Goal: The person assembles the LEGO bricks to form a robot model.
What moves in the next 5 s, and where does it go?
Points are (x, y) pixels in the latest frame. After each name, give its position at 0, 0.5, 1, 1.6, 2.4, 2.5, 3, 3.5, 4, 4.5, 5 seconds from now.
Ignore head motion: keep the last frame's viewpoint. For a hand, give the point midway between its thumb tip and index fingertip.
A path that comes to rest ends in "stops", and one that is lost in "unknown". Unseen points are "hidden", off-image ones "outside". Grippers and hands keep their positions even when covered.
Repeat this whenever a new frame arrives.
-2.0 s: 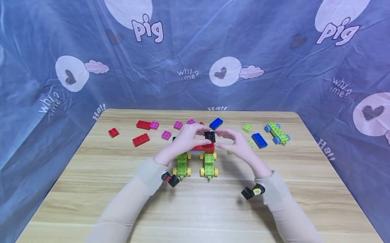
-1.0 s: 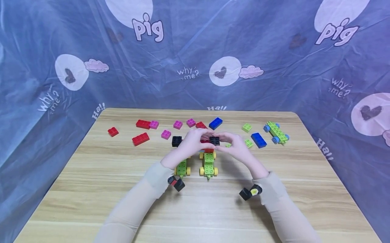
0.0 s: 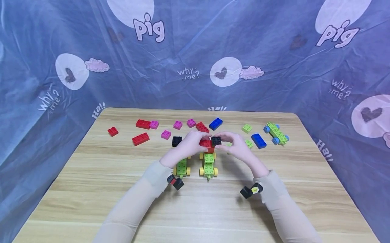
left hand: (214, 143) (213, 143) (213, 143) (213, 144) (214, 144) (214, 144) (216, 144) (217, 146) (213, 141) (201, 141) (200, 146)
right hand: (219, 142) (218, 142) (217, 142) (217, 143) (217, 142) (217, 142) (219, 143) (220, 144) (227, 143) (234, 144) (234, 149)

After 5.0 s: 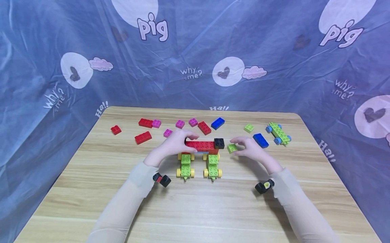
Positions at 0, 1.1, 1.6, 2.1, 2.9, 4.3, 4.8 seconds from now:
lime green square brick: (232, 148) (232, 148) (232, 146) (232, 134) (206, 129) (196, 141) (196, 142)
right hand: (236, 148) (235, 149) (235, 146) (234, 134) (208, 130) (197, 143) (197, 143)

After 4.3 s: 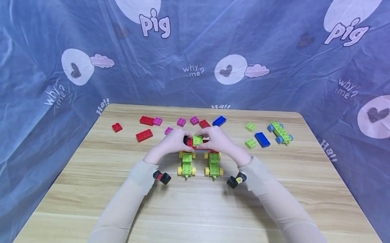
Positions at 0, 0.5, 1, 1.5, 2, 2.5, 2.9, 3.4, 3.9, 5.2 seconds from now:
right hand: (199, 142) (199, 141) (198, 142) (198, 142) (199, 143) (198, 143) (198, 142) (198, 143) (198, 143) (256, 135)

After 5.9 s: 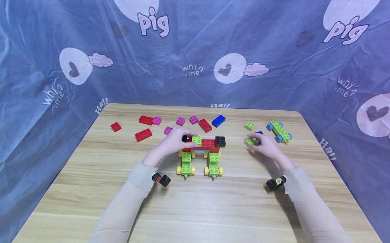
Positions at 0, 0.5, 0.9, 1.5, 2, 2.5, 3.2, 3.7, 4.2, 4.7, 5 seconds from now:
lime green square brick: (249, 142) (249, 143) (248, 143) (247, 143) (243, 135) (234, 127) (213, 131) (208, 138) stops
right hand: (253, 141) (254, 143) (252, 143) (251, 143) (247, 135) (238, 127) (215, 131) (210, 138) (209, 140) stops

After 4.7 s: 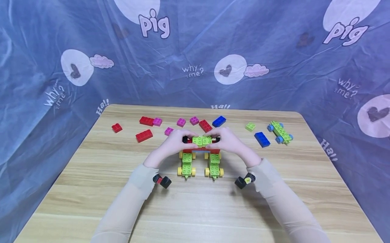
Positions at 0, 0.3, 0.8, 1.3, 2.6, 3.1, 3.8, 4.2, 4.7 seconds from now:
right hand: (208, 142) (208, 142) (208, 142) (208, 143) (208, 144) (208, 144) (223, 121) stops

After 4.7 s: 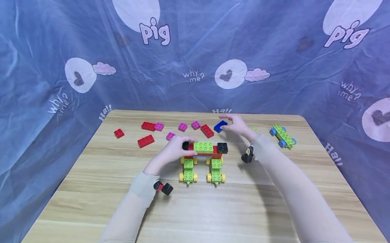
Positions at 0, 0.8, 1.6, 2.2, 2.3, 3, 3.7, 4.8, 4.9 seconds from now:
blue rectangular brick: (220, 126) (221, 126) (222, 127) (223, 127) (224, 127) (222, 125) (211, 132) (204, 143) (204, 143)
left hand: (201, 147) (201, 148) (201, 148) (201, 147) (201, 147) (201, 148) (199, 136) (202, 141) (202, 142)
right hand: (224, 122) (222, 127) (225, 128) (226, 128) (227, 127) (225, 126) (214, 133) (205, 143) (206, 143)

